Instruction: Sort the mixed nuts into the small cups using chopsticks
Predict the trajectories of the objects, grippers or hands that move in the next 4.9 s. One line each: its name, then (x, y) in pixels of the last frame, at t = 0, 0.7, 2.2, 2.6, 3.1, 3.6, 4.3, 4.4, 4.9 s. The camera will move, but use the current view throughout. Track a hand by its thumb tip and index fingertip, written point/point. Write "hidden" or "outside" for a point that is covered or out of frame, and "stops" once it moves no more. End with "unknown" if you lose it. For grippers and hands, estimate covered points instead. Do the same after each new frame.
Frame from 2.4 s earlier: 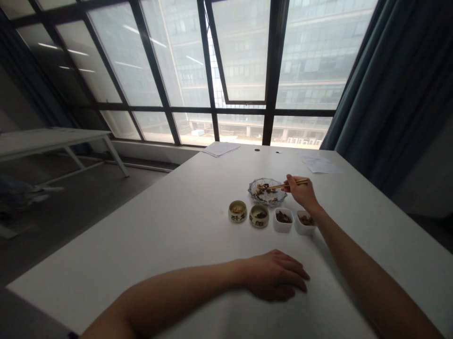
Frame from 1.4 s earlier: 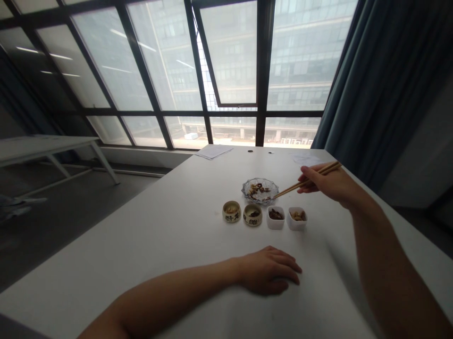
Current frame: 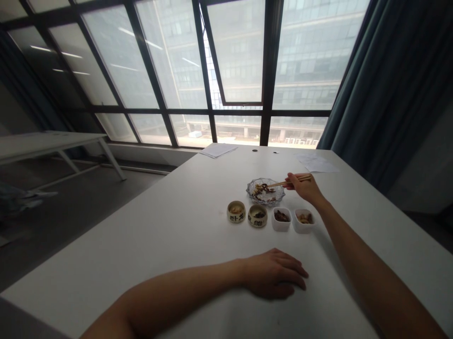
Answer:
pair of wooden chopsticks: (290, 182) (326, 186) (289, 185) (292, 181) (288, 186) (321, 181) (296, 184) (292, 186) (292, 187)
right hand: (284, 173)/(286, 181) (314, 174)/(317, 183) (284, 178)/(285, 186) (286, 174)/(287, 183) (283, 175)/(285, 185) (310, 165)/(312, 178) (289, 175)/(292, 183) (286, 180)/(288, 187) (288, 176)/(289, 186)

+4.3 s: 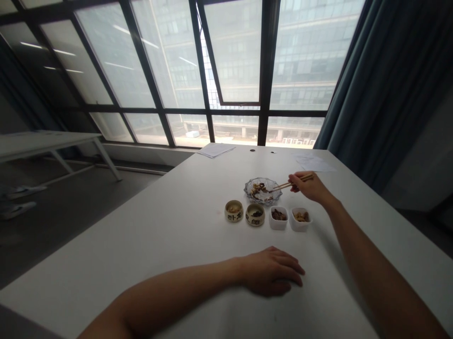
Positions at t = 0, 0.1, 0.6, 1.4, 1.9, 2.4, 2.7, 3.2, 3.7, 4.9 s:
pair of wooden chopsticks: (292, 183) (289, 185) (288, 186) (313, 188) (286, 183) (281, 185) (285, 181) (340, 179) (345, 172) (273, 176)
right hand: (286, 174)/(289, 182) (282, 179)/(285, 186) (285, 175)/(285, 186) (304, 176)/(305, 187) (282, 176)/(282, 183) (276, 181)/(278, 188) (280, 174)/(282, 181) (326, 170)/(329, 174) (330, 163)/(332, 167) (265, 170)/(268, 178)

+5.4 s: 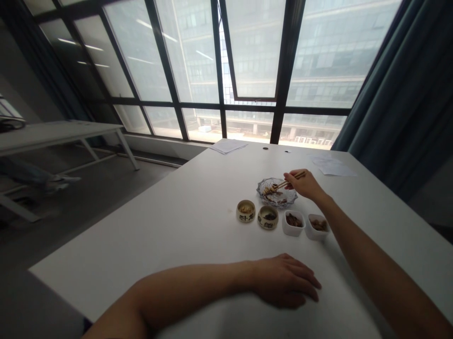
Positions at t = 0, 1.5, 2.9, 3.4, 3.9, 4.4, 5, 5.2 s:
pair of wooden chopsticks: (290, 181) (275, 188) (364, 181) (299, 178) (288, 181) (365, 187) (318, 168) (295, 176)
right hand: (280, 174)/(285, 182) (267, 180)/(268, 189) (345, 170)/(347, 178) (292, 168)/(294, 176) (282, 173)/(284, 182) (343, 175)/(346, 182) (310, 160)/(311, 168) (288, 167)/(293, 176)

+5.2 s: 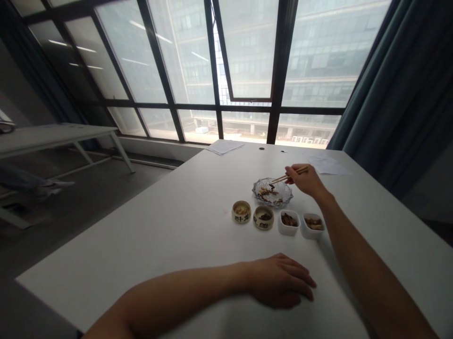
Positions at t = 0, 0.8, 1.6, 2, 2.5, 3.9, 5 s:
pair of wooden chopsticks: (290, 176) (282, 183) (283, 182) (296, 172) (324, 191) (293, 183) (297, 178)
right hand: (282, 167)/(287, 176) (277, 174)/(282, 185) (278, 173)/(282, 184) (290, 159)/(292, 173) (305, 182)/(313, 192) (288, 170)/(290, 181) (289, 170)/(293, 179)

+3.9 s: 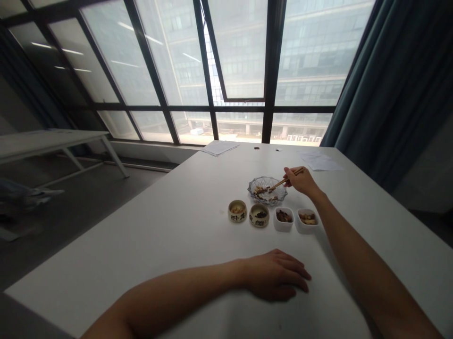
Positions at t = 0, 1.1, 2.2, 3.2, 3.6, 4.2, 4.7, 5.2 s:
pair of wooden chopsticks: (287, 180) (289, 175) (317, 172) (305, 174) (285, 181) (294, 174) (311, 187) (290, 177)
right hand: (281, 168)/(284, 178) (282, 168)/(286, 176) (304, 157)/(309, 169) (293, 163)/(297, 172) (278, 175)/(284, 184) (286, 162)/(290, 174) (297, 179)/(304, 189) (281, 170)/(286, 178)

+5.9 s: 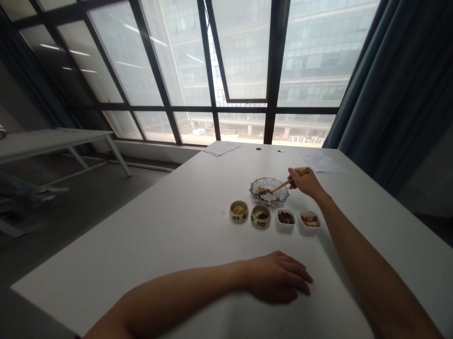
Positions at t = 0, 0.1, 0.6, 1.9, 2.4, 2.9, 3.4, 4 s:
pair of wooden chopsticks: (290, 182) (291, 181) (290, 182) (288, 182) (320, 180) (307, 170) (280, 184) (287, 176)
right hand: (285, 168)/(288, 180) (286, 168)/(289, 179) (282, 172)/(287, 181) (284, 168)/(287, 180) (308, 162)/(314, 177) (299, 156)/(301, 169) (273, 176)/(278, 185) (282, 163)/(283, 175)

